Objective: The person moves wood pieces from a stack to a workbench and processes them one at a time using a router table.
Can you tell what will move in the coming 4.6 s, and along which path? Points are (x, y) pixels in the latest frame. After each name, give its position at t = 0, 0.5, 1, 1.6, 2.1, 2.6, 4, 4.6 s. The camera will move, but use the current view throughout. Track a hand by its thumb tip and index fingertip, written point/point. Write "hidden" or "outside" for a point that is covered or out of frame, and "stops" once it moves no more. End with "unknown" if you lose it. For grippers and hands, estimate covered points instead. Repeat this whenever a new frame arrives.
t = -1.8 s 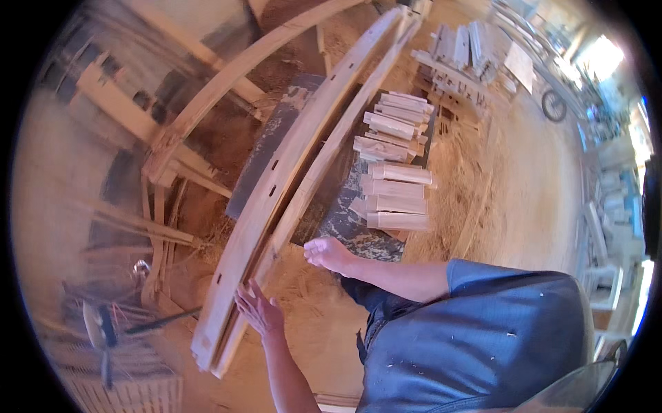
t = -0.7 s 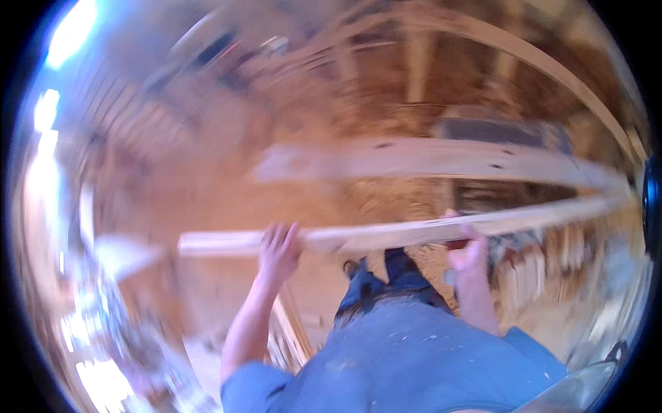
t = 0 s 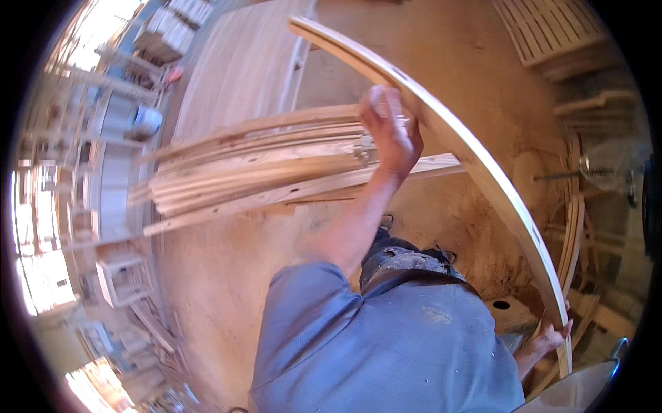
long wooden rail: (486, 176) (375, 181) (309, 195) (256, 193) stops
long mortised wooden rail: (527, 358) (527, 358) (527, 358) (527, 358) (527, 358) (527, 358) (527, 358) (519, 372)
left hand: (412, 117)/(399, 88) (343, 168)/(345, 164) (259, 190)/(261, 192) (226, 194)/(226, 202) (232, 207)/(242, 207) (243, 202)/(249, 203) (545, 288)/(562, 280) (552, 284)/(550, 276)
right hand: (569, 321)/(566, 305) (497, 191)/(482, 183) (392, 171)/(388, 178) (314, 179)/(318, 181) (359, 201)/(361, 201) (354, 225)/(360, 224) (458, 338)/(457, 334) (518, 320)/(515, 316)

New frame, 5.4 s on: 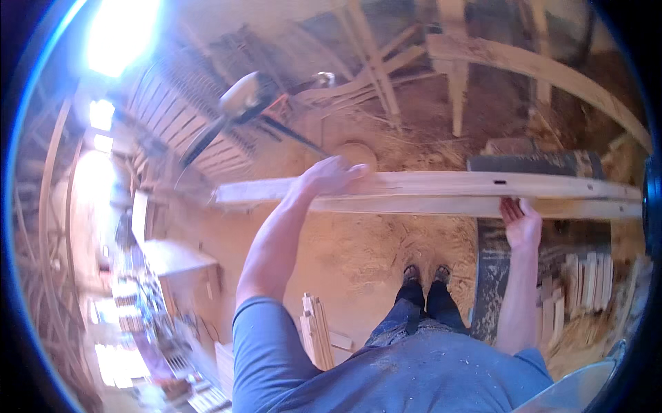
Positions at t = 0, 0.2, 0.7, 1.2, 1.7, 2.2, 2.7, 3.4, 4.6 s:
long mortised wooden rail: (434, 185) (431, 184) (452, 158) (479, 223) (321, 310) (315, 399) outside outside hidden
left hand: (366, 168)/(343, 179) (366, 172)/(345, 184) (395, 149)/(382, 164) (352, 270)/(340, 260) (335, 388)/(300, 380) (312, 411)/(303, 405) outside outside (361, 374)/(351, 358)
right hand: (522, 198)/(517, 194) (534, 186)/(528, 183) (578, 151)/(575, 148) unknown

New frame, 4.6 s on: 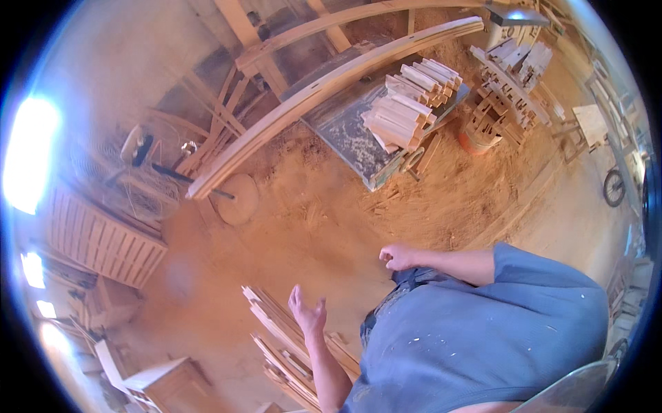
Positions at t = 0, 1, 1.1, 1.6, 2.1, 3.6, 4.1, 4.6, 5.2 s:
pair of long mortised wooden rails: (316, 91) (341, 71) (332, 72) (298, 87) (323, 288) (435, 403) outside outside (295, 347)
left hand: (323, 298)/(298, 286) (277, 134)/(277, 142) (264, 140)/(264, 146) (210, 234)/(213, 237) (322, 354)/(285, 344) outside outside outside outside
right hand: (387, 267)/(381, 259) (331, 181)/(336, 179) (320, 173)/(324, 171) (345, 86)/(334, 89) (351, 103)/(345, 110) (413, 394)/(407, 386) outside outside/(395, 407) (476, 352)/(475, 347)

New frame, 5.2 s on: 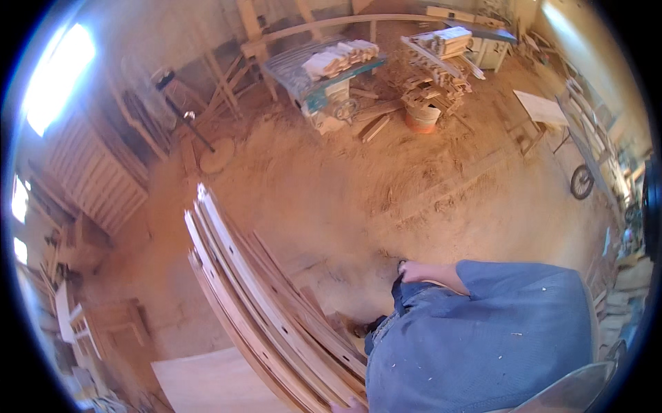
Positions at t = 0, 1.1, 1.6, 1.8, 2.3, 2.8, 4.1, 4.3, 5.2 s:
bundle of wide short wood pieces: (325, 65) (325, 65) (325, 65) (325, 65) (332, 67) (322, 76) (331, 74) (374, 50) (456, 35)
left hand: (344, 366)/(322, 367) (352, 233)/(352, 247) (340, 132)/(342, 145) (316, 104)/(310, 115) (316, 78)/(311, 85) (308, 83)/(308, 92) (316, 85)/(316, 93) (353, 58)/(352, 61) (450, 28)/(442, 35)
right hand: (407, 280)/(407, 276) (447, 232)/(448, 238) (408, 111)/(407, 113) (386, 86)/(386, 85) (352, 67)/(355, 69) (332, 76)/(342, 81) (343, 62)/(347, 65) (383, 39)/(384, 42) (463, 30)/(465, 35)

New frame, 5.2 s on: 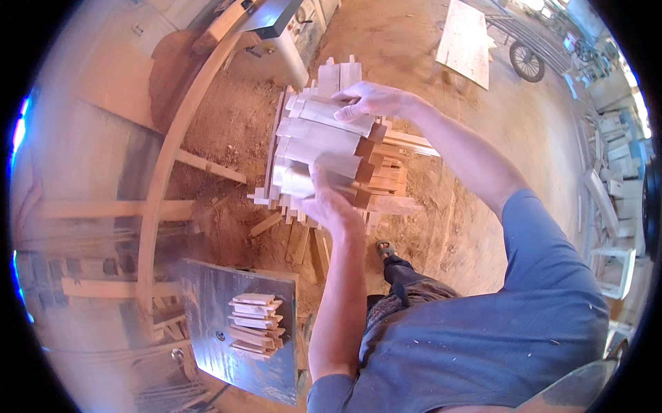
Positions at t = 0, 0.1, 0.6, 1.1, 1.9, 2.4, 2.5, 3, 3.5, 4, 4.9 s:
bundle of narrow short wood pieces: (255, 324) (255, 324) (255, 324) (255, 324) (253, 314) (245, 295) (245, 296) (240, 310) stops
short tenoned wood piece: hidden hidden hidden hidden hidden hidden hidden (244, 341) (265, 364) stops
left hand: (313, 165)/(303, 175) (313, 158)/(305, 172) (322, 186)/(321, 186) (323, 232)/(314, 228) (261, 333)/(262, 332) (252, 316)/(247, 319) (253, 316)/(249, 319) (282, 367)/(271, 369) (262, 385)/(262, 385) (257, 385)/(258, 386) (244, 392)/(250, 389)
right hand: (333, 118)/(331, 99) (331, 111)/(327, 95) (339, 96)/(336, 84) (372, 228)/(353, 209) (268, 301)/(256, 273) (259, 277)/(250, 255) (259, 275)/(247, 254) (268, 338)/(239, 334) (284, 360)/(266, 364) (336, 352)/(326, 345) (362, 344)/(362, 340)

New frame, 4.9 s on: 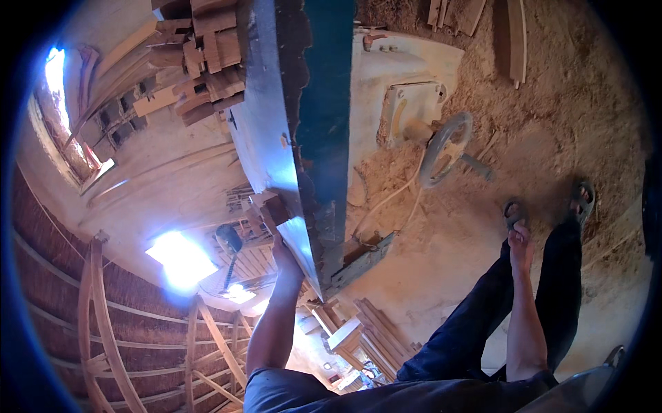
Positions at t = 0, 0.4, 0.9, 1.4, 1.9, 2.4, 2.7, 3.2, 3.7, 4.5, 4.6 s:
short tenoned wood piece: (269, 209) (269, 209) (269, 209) (267, 208) (280, 176) (284, 172) (280, 171) (283, 188) (288, 154) (267, 137) (268, 137)
left hand: (274, 229)/(292, 226) (275, 231)/(289, 230) (279, 230)/(298, 220) (309, 228)/(324, 216) (362, 235)/(376, 222) (373, 236)/(385, 223) (387, 235)/(396, 221) (291, 235)/(295, 231) (285, 163)/(282, 169) (262, 147)/(255, 153) (263, 147)/(255, 153)
right hand: (512, 234)/(515, 226) (511, 231)/(512, 225) (529, 234)/(529, 224) (298, 242)/(246, 210) (303, 198)/(262, 155) (317, 192)/(264, 154) (312, 193)/(263, 157) (302, 222)/(262, 195) (258, 186)/(245, 169) (244, 172)/(239, 153) (244, 172)/(239, 152)

